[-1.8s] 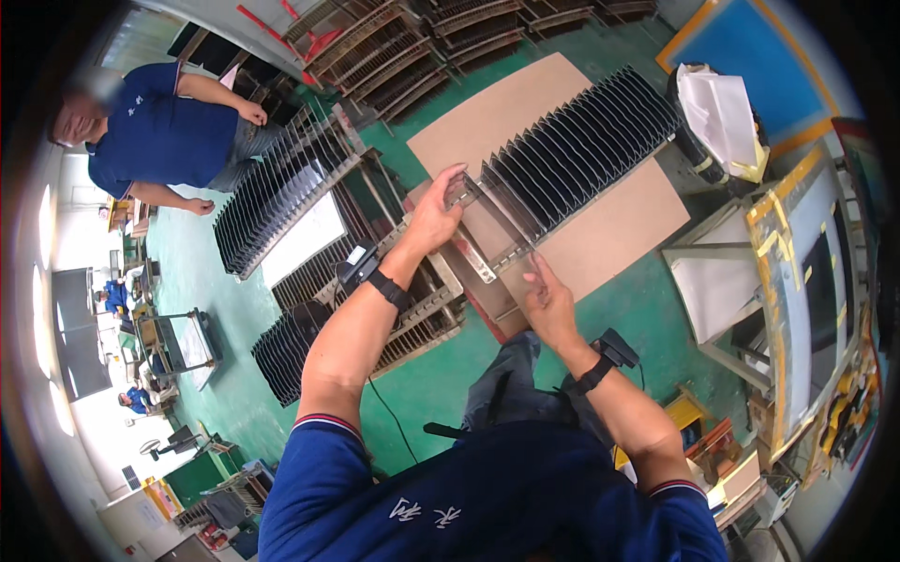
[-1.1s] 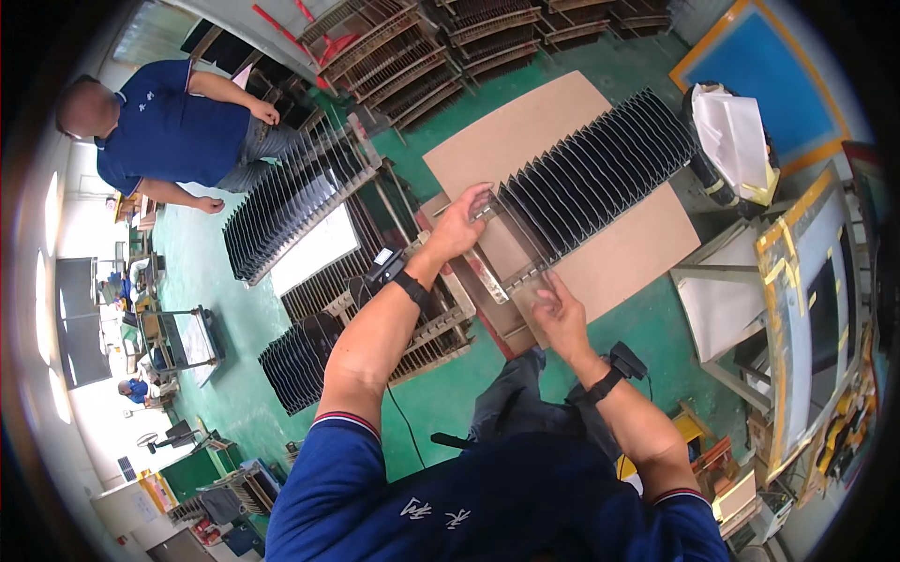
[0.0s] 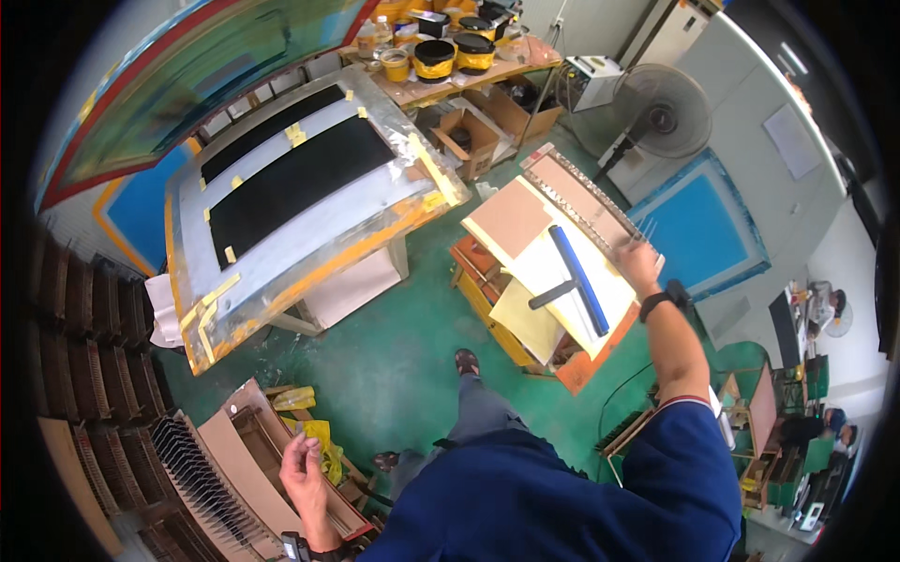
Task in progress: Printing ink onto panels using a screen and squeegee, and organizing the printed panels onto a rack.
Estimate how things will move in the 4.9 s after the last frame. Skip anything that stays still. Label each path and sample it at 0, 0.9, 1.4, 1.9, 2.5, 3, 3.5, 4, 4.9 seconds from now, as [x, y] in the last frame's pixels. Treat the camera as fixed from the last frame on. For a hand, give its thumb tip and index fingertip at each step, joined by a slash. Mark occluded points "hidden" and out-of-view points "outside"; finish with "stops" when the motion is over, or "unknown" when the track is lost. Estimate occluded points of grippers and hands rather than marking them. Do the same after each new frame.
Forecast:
black printed glass panel: [631, 236] [536, 209] [334, 228] [274, 208] [266, 158] stops
left hand: [312, 447]/[303, 434] [425, 281]/[420, 264] [299, 249]/[310, 252] [257, 236]/[265, 238] [238, 203]/[237, 185] [244, 203]/[243, 181] [245, 199]/[244, 178] [252, 202]/[249, 187] [441, 307]/[453, 297]
right hand: [620, 249]/[622, 252] [576, 217]/[581, 226] [385, 204]/[376, 170] [313, 206]/[285, 167] [293, 156]/[283, 134] [300, 158]/[289, 141] [302, 158]/[293, 136] [301, 157]/[293, 139] [496, 328]/[502, 315]

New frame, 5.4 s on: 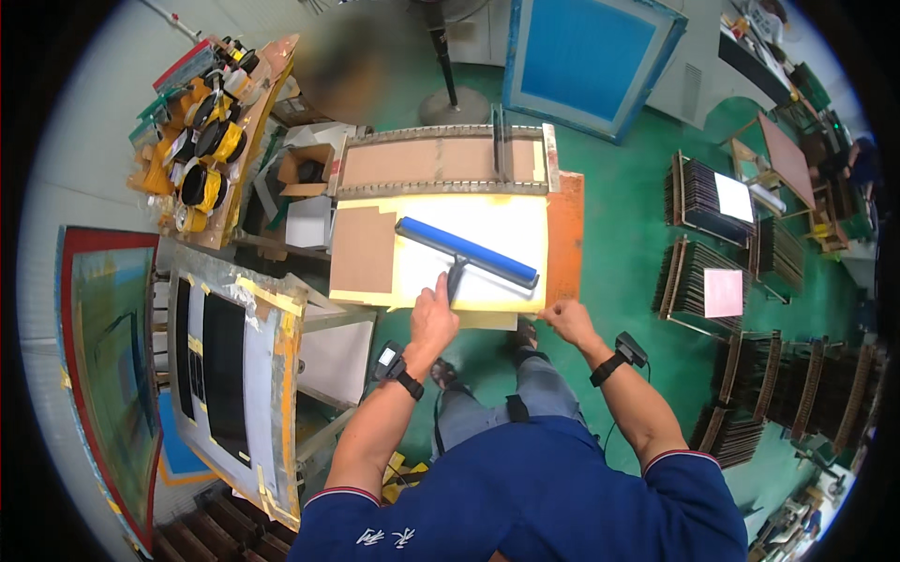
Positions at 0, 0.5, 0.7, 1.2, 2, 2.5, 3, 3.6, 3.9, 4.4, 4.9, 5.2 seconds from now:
blue dust roller with black handle: [465, 253] [473, 251] [463, 248] [464, 252] [480, 207] [480, 210] [476, 238] [479, 306] [395, 352] [179, 415] [186, 391] [177, 378]
left hand: [445, 311]/[439, 285] [431, 278]/[444, 244] [438, 271]/[444, 251] [416, 286]/[429, 253] [466, 247]/[456, 213] [451, 270]/[445, 231] [465, 302]/[451, 263] [470, 370]/[453, 333] [424, 410]/[389, 383] [213, 426]/[193, 423] [213, 399]/[202, 396] [207, 390]/[191, 387]
right hand: [542, 311]/[552, 322] [507, 311]/[508, 313] [507, 304]/[508, 305] [511, 318]/[513, 320] [535, 315]/[535, 328] [522, 317]/[522, 327] [533, 321]/[534, 334] [541, 319]/[541, 328] [551, 313]/[560, 321] [494, 356]/[504, 354] [440, 352]/[451, 350] [445, 342]/[456, 343]

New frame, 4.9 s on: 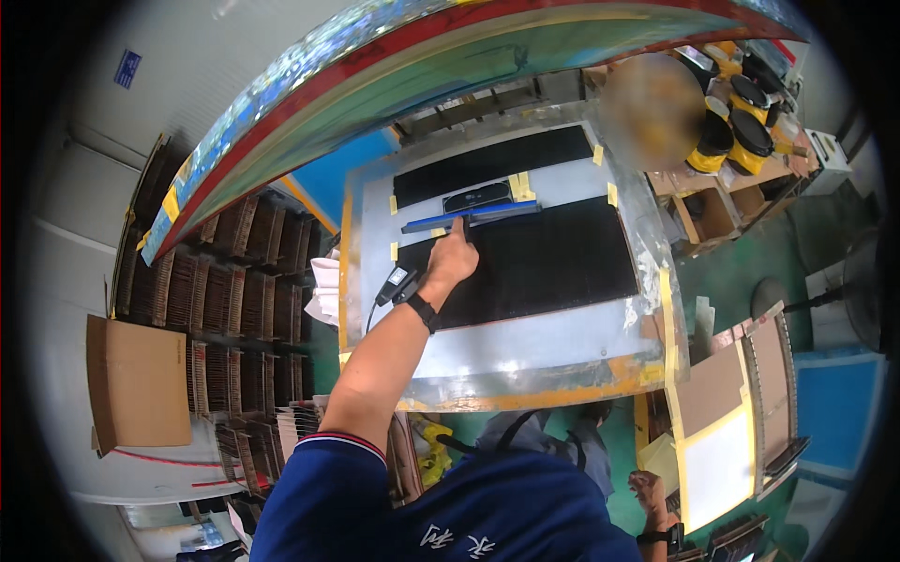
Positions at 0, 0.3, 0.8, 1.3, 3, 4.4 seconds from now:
blue dust roller with black handle: [471, 215] [473, 187] [476, 221] [697, 391] [658, 450] [658, 450]
hinged screen printing frame with yellow tape: [415, 77] [415, 77] [415, 77] [415, 77] [374, 98] [493, 260]
left hand: [465, 244]/[452, 217] [468, 225]/[451, 193] [474, 271]/[454, 233] [616, 420]/[646, 389] [433, 343]/[430, 322] [437, 386]/[442, 396]
right hand: [632, 478]/[631, 479] [640, 477]/[638, 479] [640, 465]/[640, 472] [620, 493]/[619, 493] outside [487, 133]/[476, 127]

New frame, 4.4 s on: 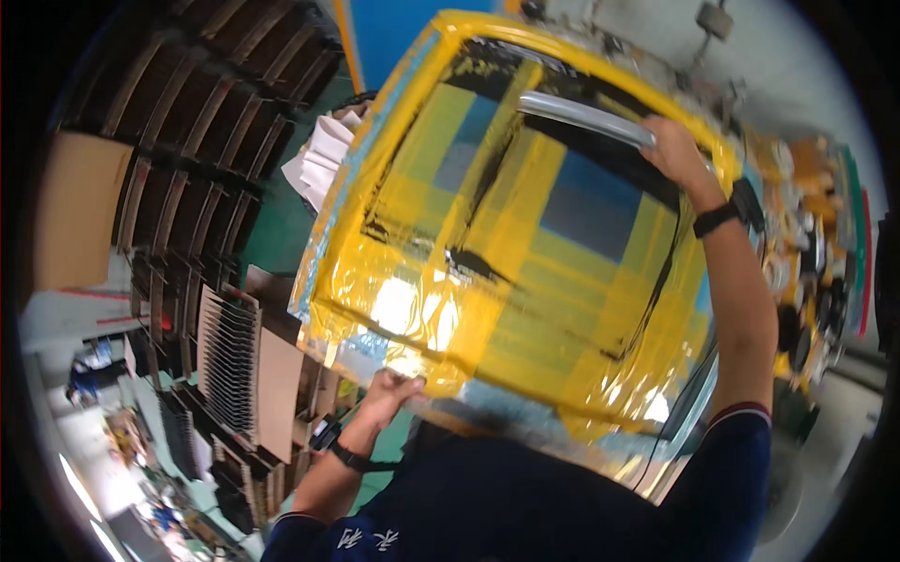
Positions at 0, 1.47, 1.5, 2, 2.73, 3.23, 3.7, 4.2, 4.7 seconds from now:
hinged screen printing frame with yellow tape: [527, 239] [535, 249] [535, 249] [535, 249] [535, 216] [534, 217] [531, 225] [628, 36] outside
metal squeegee with red blade: [586, 121] [554, 265] [556, 258] [592, 175] [618, 83] [649, 73] stops
left hand: [420, 378]/[418, 386] [471, 225]/[501, 215] [475, 218]/[505, 208] [513, 139]/[538, 138] [392, 321]/[404, 290] [351, 338]/[358, 334] [310, 338]/[313, 326] [446, 264]/[452, 239] [527, 192]/[525, 182]
right hand: [647, 148]/[641, 130] [618, 314]/[619, 301] [622, 307]/[622, 295] [662, 233]/[652, 218] [669, 116]/[672, 94] [720, 273]/[729, 245] [634, 456]/[661, 427] unknown

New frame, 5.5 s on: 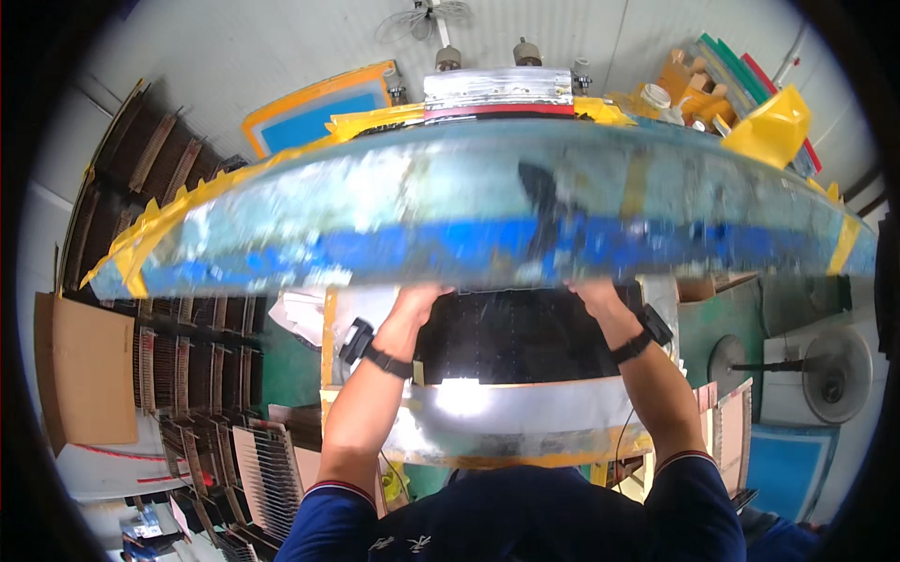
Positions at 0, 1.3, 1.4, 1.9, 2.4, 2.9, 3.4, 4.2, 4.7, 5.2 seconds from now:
black printed glass panel: [509, 288] [459, 548] [440, 555] [311, 559] [296, 536] [299, 534] [293, 544] stops
left hand: [448, 264]/[450, 259] [420, 560]/[409, 538] outside/[396, 546] outside/[284, 556] [286, 544]/[272, 529] [289, 537]/[275, 522] outside/[274, 556] [283, 535]/[274, 519] stops
right hand: [571, 259]/[567, 256] [514, 533]/[507, 531] [482, 544]/[478, 541] outside/[337, 552] [340, 558]/[325, 538] [337, 558]/[324, 536] outside/[372, 558] outside/[334, 539] outside/[329, 535] outside/[329, 536]

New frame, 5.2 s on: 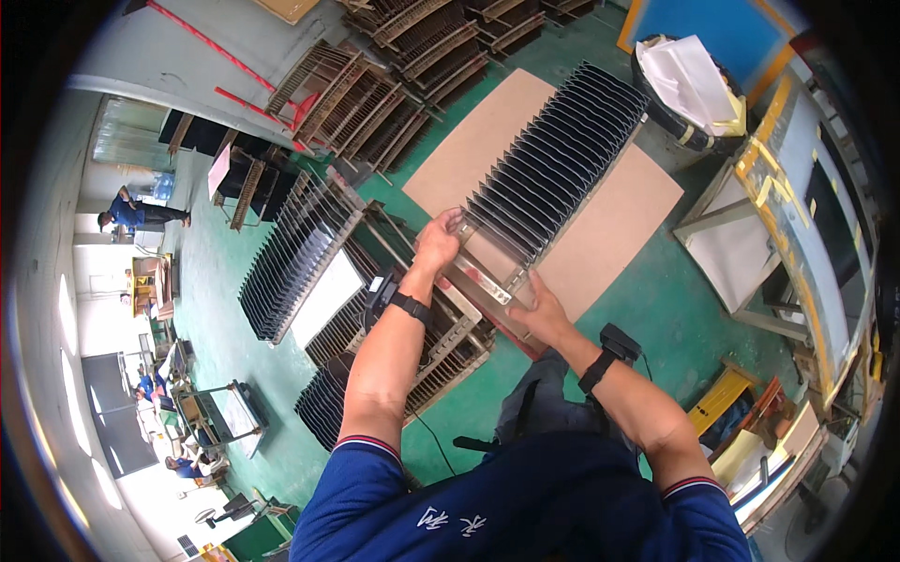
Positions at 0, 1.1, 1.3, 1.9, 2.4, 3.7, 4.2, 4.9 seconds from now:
black printed glass panel: hidden [757, 529] [754, 523] [786, 511] [817, 457] [844, 209] hidden hidden
left hand: [451, 233]/[455, 209] [765, 396]/[772, 380] [779, 416]/[785, 403] [799, 429]/[803, 422] [827, 423]/[822, 424] [821, 185]/[827, 179] [812, 191]/[813, 187] [831, 200]/[835, 193]
right hand: [510, 311]/[532, 274] [763, 519]/[759, 519] [761, 521]/[755, 527] [778, 527]/[771, 530] [821, 472]/[815, 472] [848, 240]/[855, 221] [844, 238]/[855, 220] [840, 240]/[847, 230]

